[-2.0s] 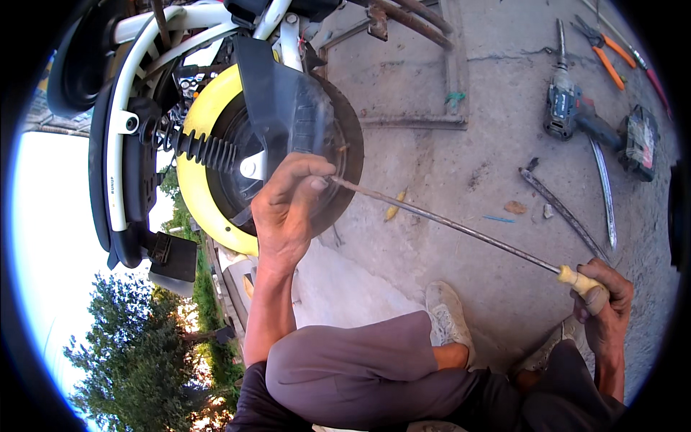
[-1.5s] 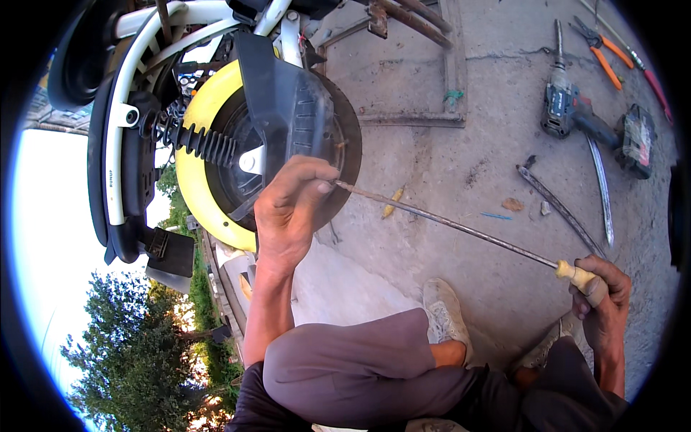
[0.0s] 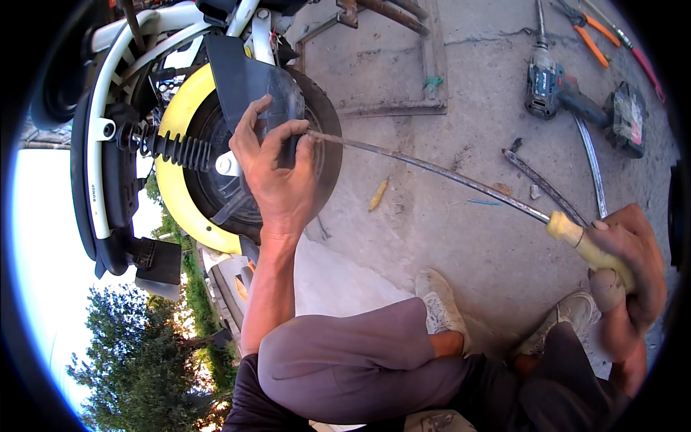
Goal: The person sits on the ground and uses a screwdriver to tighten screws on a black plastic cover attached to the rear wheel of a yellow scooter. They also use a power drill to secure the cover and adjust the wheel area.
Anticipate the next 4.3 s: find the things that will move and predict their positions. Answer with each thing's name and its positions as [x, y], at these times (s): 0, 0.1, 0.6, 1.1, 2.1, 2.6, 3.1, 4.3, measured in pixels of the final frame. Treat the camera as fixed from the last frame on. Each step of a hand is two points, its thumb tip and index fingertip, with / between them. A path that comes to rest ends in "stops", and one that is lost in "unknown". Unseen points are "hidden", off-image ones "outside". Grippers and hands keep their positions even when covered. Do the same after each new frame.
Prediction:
long yellow-handled screwdriver: [486, 190] [481, 194] [467, 213] [480, 183] [456, 187] [505, 181] [489, 181] [485, 196]
left hand: [307, 141]/[305, 127] [305, 141]/[301, 126] [303, 138]/[293, 128] [310, 137]/[300, 127] [307, 132]/[298, 123] [314, 134]/[306, 126] [288, 135]/[280, 134] [307, 64]/[299, 78]
right hand: [586, 292]/[594, 232] [583, 304]/[593, 244] [552, 324]/[610, 272] [610, 311]/[628, 285] [590, 321]/[588, 277] [595, 220]/[585, 215] [549, 208]/[549, 195] [541, 248]/[535, 227]

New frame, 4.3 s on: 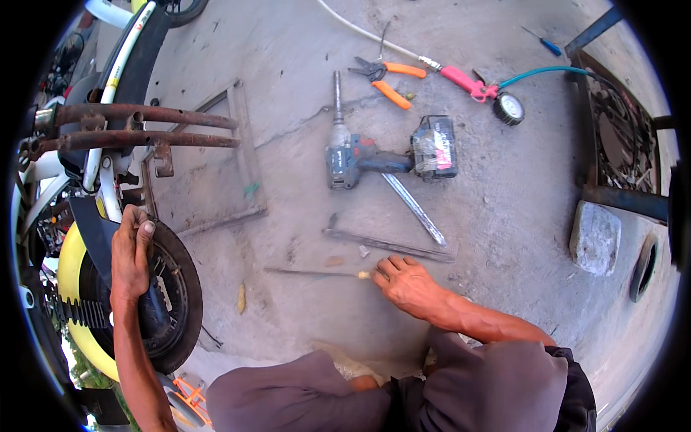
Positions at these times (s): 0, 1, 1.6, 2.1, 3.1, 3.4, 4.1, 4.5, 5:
long yellow-handled screwdriver: [324, 272] [339, 280] [331, 287] [334, 287] [333, 287] [346, 284] [323, 304] stops
left hand: [147, 219]/[144, 231] [145, 213]/[147, 217] [134, 210]/[137, 218] [132, 209]/[136, 218] [141, 202]/[137, 214] [130, 230]/[124, 227] [203, 307]/[205, 296] [200, 318]/[202, 309] [209, 312]/[212, 298]
right hand: [392, 289]/[378, 276] [409, 285]/[401, 274] [405, 308]/[390, 289] [414, 306]/[393, 287] [407, 305]/[389, 285] [412, 299]/[405, 285] [440, 319]/[423, 301] [440, 321]/[423, 303] [442, 326]/[437, 308]

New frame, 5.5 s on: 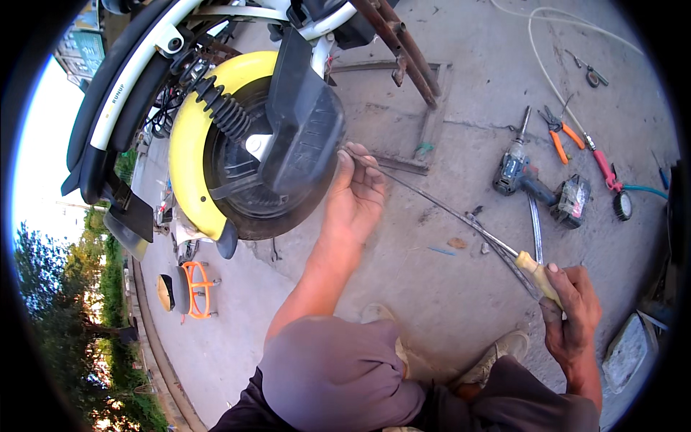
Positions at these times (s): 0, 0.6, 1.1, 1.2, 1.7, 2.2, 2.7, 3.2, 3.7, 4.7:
long yellow-handled screwdriver: [462, 219] [465, 211] [472, 210] [465, 210] [470, 206] [457, 215] [458, 216] [484, 203] [488, 189] [467, 208]
left hand: [342, 153]/[351, 145] [341, 152]/[344, 144] [342, 149]/[342, 146] [343, 150]/[343, 146] [355, 166]/[348, 96] [337, 154]/[340, 141] [337, 151]/[341, 141] [342, 150]/[346, 141] [340, 152]/[347, 141] [336, 150]/[340, 140]
right hand: [543, 301]/[550, 266] [543, 290]/[547, 254] [558, 272]/[560, 232] [545, 285]/[548, 248] [548, 277]/[551, 246] [536, 284]/[537, 254] [536, 292]/[533, 258] [557, 278]/[557, 223] [577, 242]/[576, 188] [556, 276]/[550, 236]

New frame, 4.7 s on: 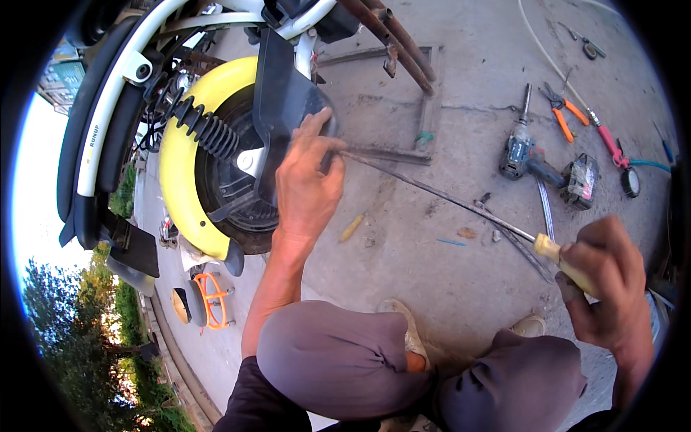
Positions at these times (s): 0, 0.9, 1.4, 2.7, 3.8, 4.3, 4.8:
long yellow-handled screwdriver: [480, 212] [479, 203] [512, 199] [504, 207] [478, 241] [525, 237] [596, 314]
left hand: [335, 155]/[338, 144] [333, 159]/[333, 146] [343, 153]/[344, 142] [337, 155]/[336, 147] [306, 127]/[298, 126] [339, 120]/[339, 118] [349, 130]/[346, 117]
right hand: [573, 278]/[568, 241] [578, 278]/[568, 235] [600, 262]/[606, 191] [566, 272]/[553, 265] [526, 290]/[523, 265] [553, 272]/[555, 254] unknown

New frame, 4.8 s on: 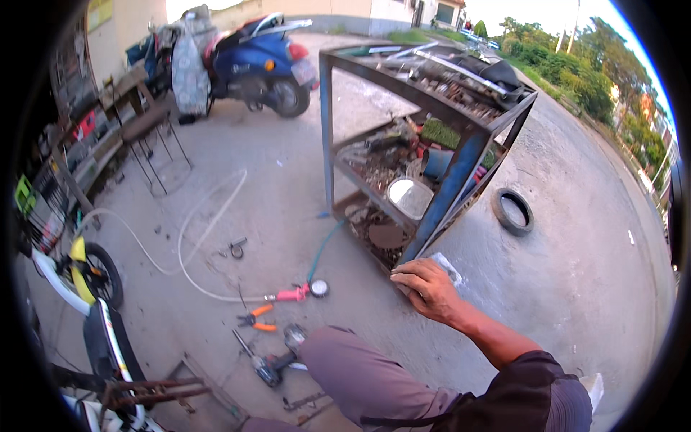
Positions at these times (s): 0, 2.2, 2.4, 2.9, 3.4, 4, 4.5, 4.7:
small blue-handled screwdriver: [322, 216] outside outside outside outside outside stops
left hand: outside outside/[176, 430] [175, 431]/[175, 430] [175, 431]/[176, 431] outside outside outside [175, 429]/[176, 428]
right hand: [409, 288]/[397, 279] outside outside outside outside [223, 431]/[219, 431] [222, 430]/[221, 426] [224, 431]/[223, 426]

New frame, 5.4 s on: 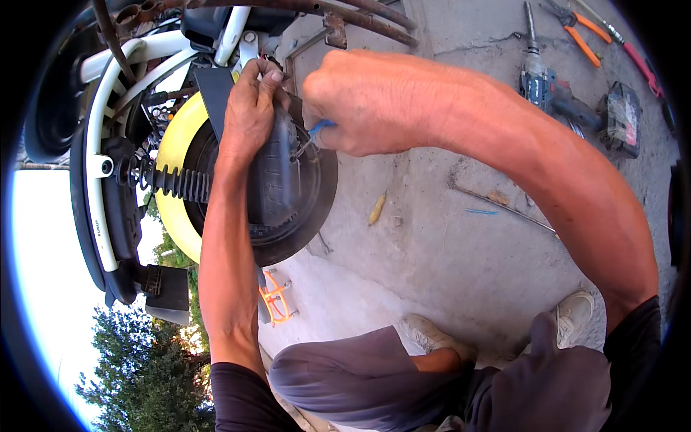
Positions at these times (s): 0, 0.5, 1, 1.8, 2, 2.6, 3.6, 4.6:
long yellow-handled screwdriver: [513, 212] [513, 212] [513, 212] [524, 212] [534, 206] [443, 185] [441, 184] [463, 182]
small blue-handled screwdriver: [315, 132] [315, 133] [444, 211] [473, 249] stops
left hand: [279, 70]/[279, 77] [264, 131]/[265, 131] [266, 140]/[265, 135] [281, 143]/[275, 133] [278, 140]/[279, 133] [277, 141]/[284, 136] [280, 142]/[285, 134] [305, 165]/[312, 150]
right hand: [341, 127]/[344, 120] [343, 130]/[348, 120] [464, 219]/[468, 208] [582, 252]/[582, 231] [584, 253]/[586, 231] [569, 268]/[573, 228] [566, 266]/[569, 224] [589, 230]/[579, 194]

